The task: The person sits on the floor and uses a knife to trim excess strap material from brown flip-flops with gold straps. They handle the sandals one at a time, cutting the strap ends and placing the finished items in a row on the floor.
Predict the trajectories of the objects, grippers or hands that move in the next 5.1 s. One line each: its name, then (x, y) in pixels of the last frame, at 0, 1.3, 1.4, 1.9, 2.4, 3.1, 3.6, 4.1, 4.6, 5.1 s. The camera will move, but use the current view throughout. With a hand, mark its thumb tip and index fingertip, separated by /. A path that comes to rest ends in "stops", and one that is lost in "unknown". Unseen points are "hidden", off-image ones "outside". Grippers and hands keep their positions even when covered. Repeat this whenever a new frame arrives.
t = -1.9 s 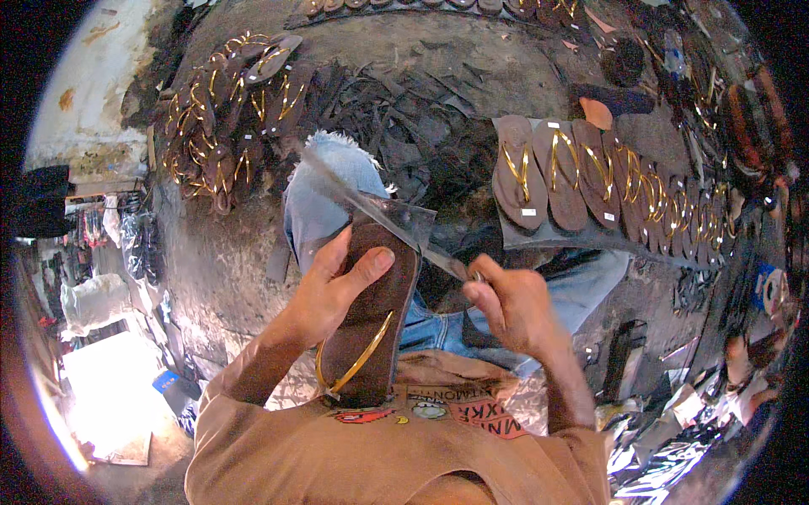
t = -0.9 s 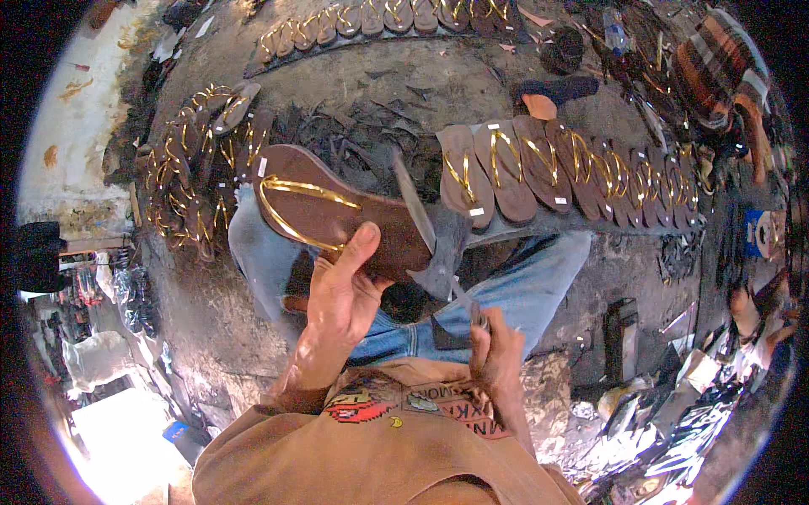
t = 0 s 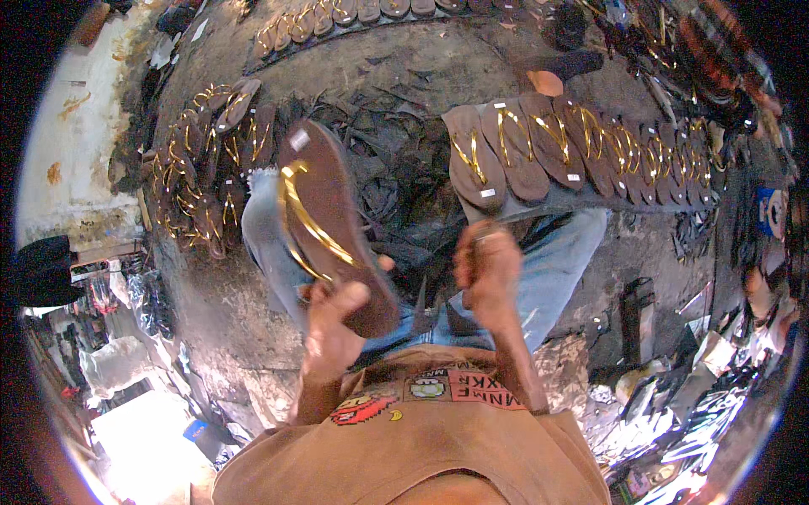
long knife: (482, 215) (455, 217) (451, 200) (437, 181) (423, 106) (469, 151) (393, 225) (281, 174) (422, 133) (660, 172)
brown flip-flop with gold straps: (475, 158) (416, 127) (418, 131) (420, 135) (401, 172) (318, 292) (337, 295) (341, 293) (378, 280) (292, 19)
brown flip-flop with gold straps: (514, 151) (471, 129) (472, 132) (469, 136) (461, 157) stops
brown flip-flop with gold straps: (554, 143) (512, 131) (513, 133) (508, 136) (500, 146) stops
brown flip-flop with gold straps: (589, 146) (555, 135) (554, 135) (550, 138) (540, 139) stops
rubber sheet of flip-flops: (585, 155) (555, 147) (554, 148) (552, 151) (575, 150) stops
left hand: (339, 281)/(348, 247) (426, 155)/(425, 170) (428, 157)/(426, 171) (426, 159)/(420, 175) (406, 208)/(399, 212) (289, 201)/(316, 195) (326, 221)/(340, 212) (325, 215)/(341, 203) (378, 223)/(395, 198) (270, 125)/(257, 107)
right hand: (487, 239)/(473, 245) (453, 231)/(459, 242) (450, 218)/(456, 230) (439, 207)/(439, 194) (392, 134)/(393, 134) (466, 234)/(459, 219) (448, 278)/(461, 277) (350, 171)/(375, 188) (422, 170)/(424, 185) (572, 203)/(569, 194)

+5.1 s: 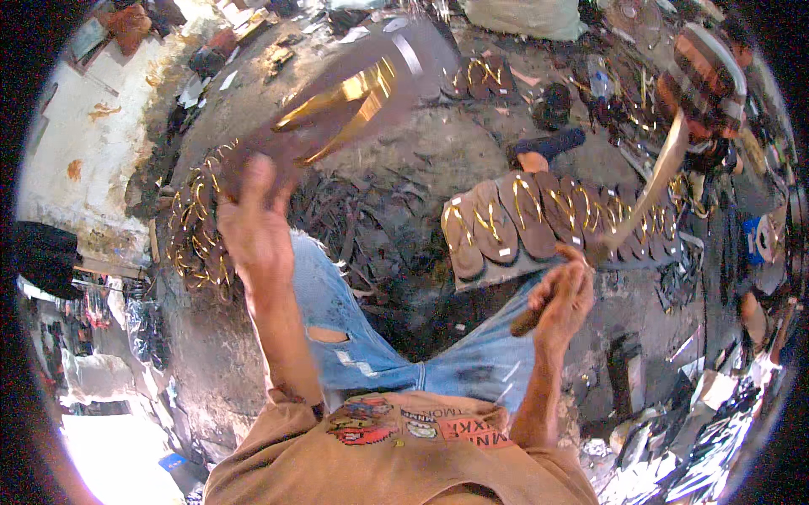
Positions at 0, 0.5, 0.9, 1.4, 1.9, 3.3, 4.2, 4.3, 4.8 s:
long knife: (622, 231) (457, 321) (441, 299) (384, 287) (391, 305) (375, 286) (448, 263) (464, 330) (414, 305)
brown flip-flop with gold straps: (341, 107) (365, 230) (370, 259) (358, 272) (347, 275) (374, 353) (368, 242) (370, 259) (363, 291)
left hand: (316, 189)/(304, 172) (387, 238)/(387, 226) (398, 286)/(396, 263) (386, 307)/(384, 284) (350, 291)/(361, 287) (376, 307)/(379, 303) (380, 245)/(380, 234) (378, 261)/(377, 248) (387, 315)/(384, 296)
right hand: (548, 265)/(545, 259) (479, 377)/(478, 370) (471, 338)/(482, 333) (434, 327)/(444, 324) (423, 342)/(432, 341) (426, 325)/(428, 318) (467, 330)/(461, 335) (478, 368)/(479, 369) (448, 330)/(452, 326)

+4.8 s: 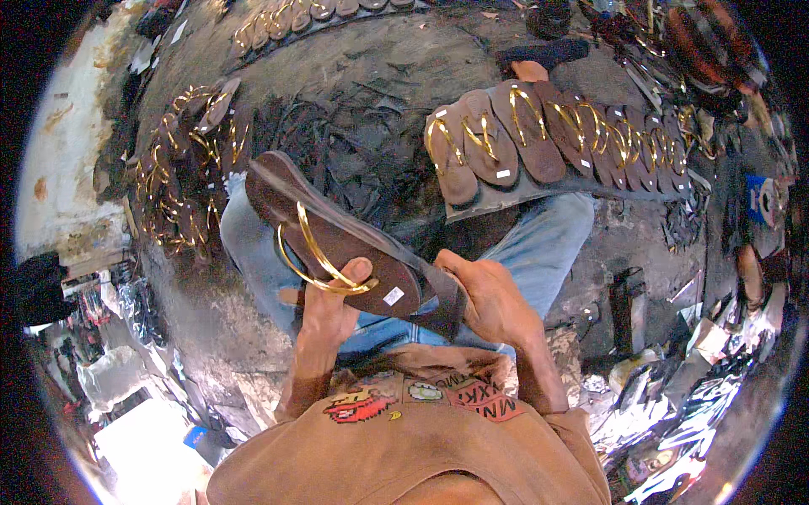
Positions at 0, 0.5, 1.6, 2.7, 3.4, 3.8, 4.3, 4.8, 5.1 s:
long knife: (394, 249) (459, 183) (452, 222) (427, 171) (427, 88) (412, 303) (346, 230) (475, 96) (446, 241)
brown flip-flop with gold straps: (331, 240) (308, 246) hidden hidden hidden hidden hidden hidden hidden
brown flip-flop with gold straps: (450, 155) (450, 155) (405, 124) (406, 135) (388, 255) (344, 324) (346, 312) (235, 157) (311, 186)
brown flip-flop with gold straps: (488, 140) (488, 140) (457, 119) (457, 130) (452, 145) stops
brown flip-flop with gold straps: (528, 130) (528, 130) (507, 121) (506, 131) (493, 133) stops
rubber sheet of flip-flops: (562, 144) (562, 144) (537, 137) (538, 146) (559, 141) stops
left hand: (363, 267)/(357, 241) (296, 247)/(295, 206) (411, 127)/(413, 140) (417, 139)/(421, 149) (345, 198)/(342, 178) (304, 242)/(319, 236) (338, 252)/(340, 244) (304, 224)/(304, 202) (346, 199)/(349, 179)
right hand: (439, 278)/(443, 270) (457, 213)/(442, 224) (458, 275)/(462, 285) (419, 180)/(428, 162) (391, 187)/(398, 167) (461, 344)/(461, 340) (408, 271)/(427, 265) (459, 167)/(453, 173) (482, 320)/(478, 301)

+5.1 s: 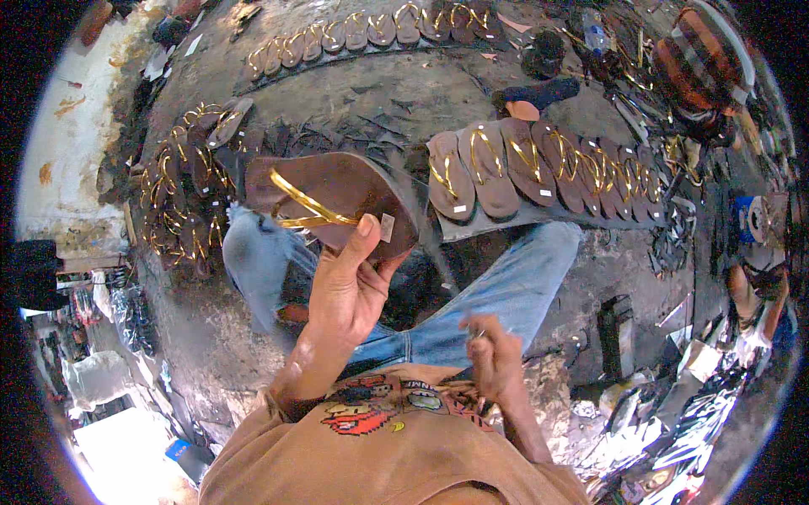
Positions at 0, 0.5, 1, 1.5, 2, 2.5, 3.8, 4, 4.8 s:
long knife: (442, 265) (402, 229) (372, 271) (375, 137) (388, 258) (348, 241) (411, 242) (387, 247) (604, 255)
brown flip-flop with gold straps: (331, 205) (342, 236) (316, 249) (326, 260) (330, 322) (330, 317) (342, 241) (346, 251) hidden
left hand: (359, 220)/(361, 203) (390, 280)/(384, 255) (344, 288)/(336, 265) (358, 310)/(341, 278) (291, 236)/(318, 234) (330, 255)/(336, 247) (379, 265)/(378, 239) (391, 294)/(382, 262) (473, 185)/(456, 185)
right hand: (474, 338)/(471, 321) (448, 292)/(456, 286) (402, 316)/(411, 311) (370, 180)/(370, 194) (438, 317)/(434, 308) (410, 277)/(422, 265) (461, 307)/(469, 297) (444, 295)/(447, 288) (579, 276)/(565, 275)

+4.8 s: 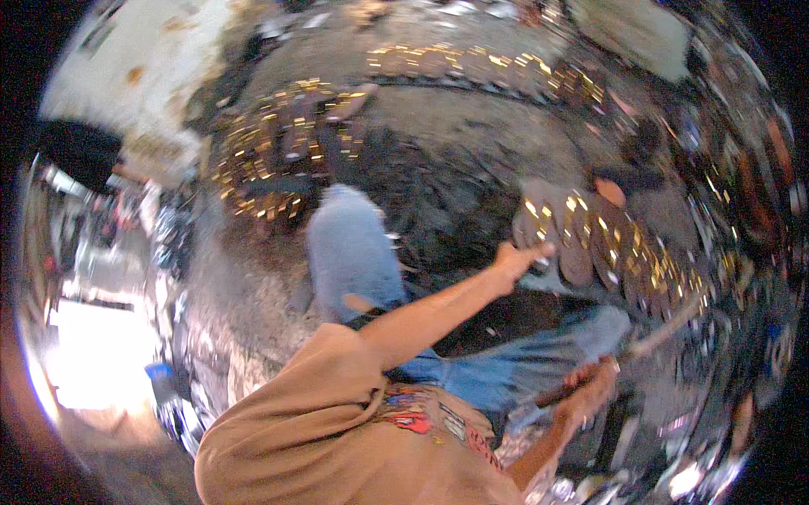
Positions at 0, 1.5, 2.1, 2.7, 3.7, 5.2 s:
long knife: (638, 347) (495, 259) (591, 176) (455, 288) (598, 218) (435, 286)
brown flip-flop with gold straps: (536, 227) (511, 208) (484, 248) (392, 317) (385, 78) (408, 248)
brown flip-flop with gold straps: (573, 237) (536, 224) (523, 247) stops
left hand: (546, 249)/(530, 244) (503, 228)/(491, 217) (444, 307)/(436, 275) (391, 235)/(412, 242) (342, 176)/(347, 156) (400, 267)/(413, 267)
right hand: (611, 360)/(599, 356) (483, 250)/(490, 245) (515, 208)/(503, 214) (483, 354)/(485, 345) (583, 256)/(559, 259) (452, 337)/(461, 339)

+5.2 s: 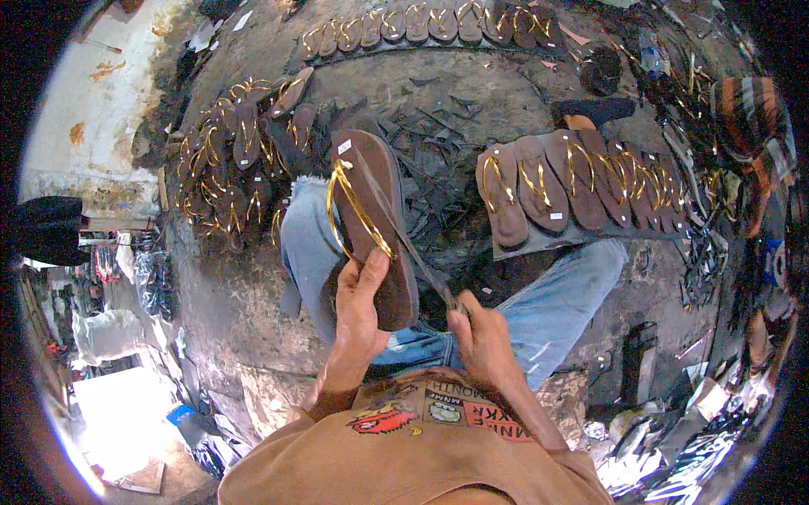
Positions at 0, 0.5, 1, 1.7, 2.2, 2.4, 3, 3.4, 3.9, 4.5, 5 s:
long knife: (417, 259) (452, 119) (446, 333) (367, 238) (517, 166) (509, 174) (450, 254) (400, 228) (647, 248) (507, 253) (484, 213)
brown flip-flop with gold straps: (373, 230) (395, 234) (384, 331) (381, 321) (400, 158) (414, 180) (407, 253) (393, 252) hidden hidden hidden
brown flip-flop with gold straps: (502, 196) (502, 196) (502, 196) (502, 196) (502, 196) (502, 196) (502, 196) (502, 196) (500, 194) (466, 151) (473, 157)
rubber sheet of flip-flops: (587, 192) (587, 192) (587, 192) (587, 192) (587, 192) (587, 192) (587, 192) (587, 192) (596, 190) (578, 176) (578, 172)
left hand: (373, 249)/(387, 245) (406, 284)/(389, 252) (353, 249)/(366, 246) (389, 270)/(393, 260) (409, 204)/(424, 179) (434, 188)/(434, 175) (428, 283)/(417, 254) (408, 286)/(401, 256) (489, 196)/(485, 202) (462, 158)/(456, 163) (473, 174)/(466, 172)
right hand: (448, 310)/(458, 309) (433, 178)/(433, 180) (488, 387)/(486, 369) (426, 258)/(428, 248) (510, 241)/(492, 234) (509, 263)/(498, 261) (493, 303)/(494, 297) (456, 265)/(461, 268) (625, 279)/(601, 275) (501, 302)/(497, 313) (485, 236)/(480, 246)

